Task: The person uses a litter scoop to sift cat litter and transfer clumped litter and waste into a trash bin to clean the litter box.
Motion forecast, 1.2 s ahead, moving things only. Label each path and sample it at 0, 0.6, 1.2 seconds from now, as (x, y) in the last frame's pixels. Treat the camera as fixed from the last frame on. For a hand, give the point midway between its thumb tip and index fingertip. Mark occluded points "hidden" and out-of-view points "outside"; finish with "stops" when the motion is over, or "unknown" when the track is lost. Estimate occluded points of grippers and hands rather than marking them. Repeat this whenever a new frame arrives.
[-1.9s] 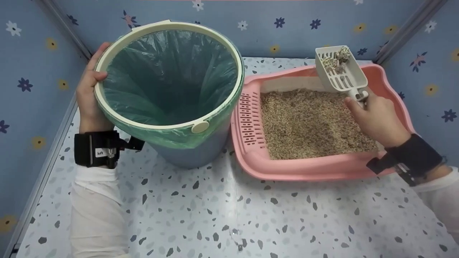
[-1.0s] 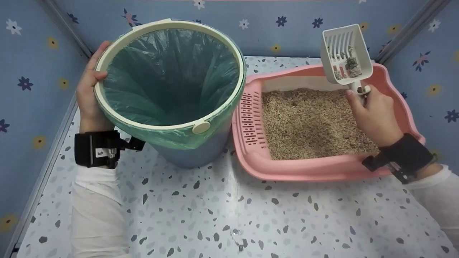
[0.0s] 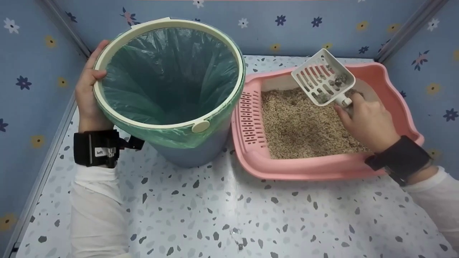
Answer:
white slotted litter scoop: (326, 80) (321, 84) (321, 65)
right hand: (337, 104) (332, 108) (334, 86)

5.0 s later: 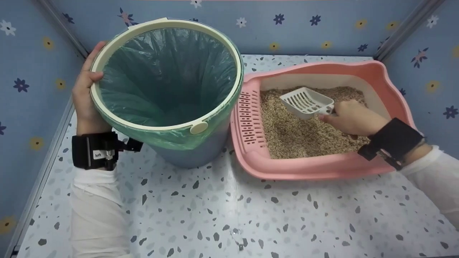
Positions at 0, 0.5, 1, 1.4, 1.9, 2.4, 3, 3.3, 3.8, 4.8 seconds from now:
white slotted litter scoop: hidden (310, 110) (303, 108) (299, 106) (295, 101) (300, 93) (308, 87) (310, 92) (321, 82) (345, 52)

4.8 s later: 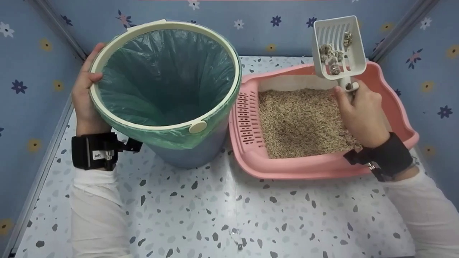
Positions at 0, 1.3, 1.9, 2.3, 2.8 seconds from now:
white slotted litter scoop: (341, 53) (320, 76) (317, 85) (317, 85) (311, 64)
right hand: (333, 88) (325, 104) (325, 112) (325, 110) (322, 92)

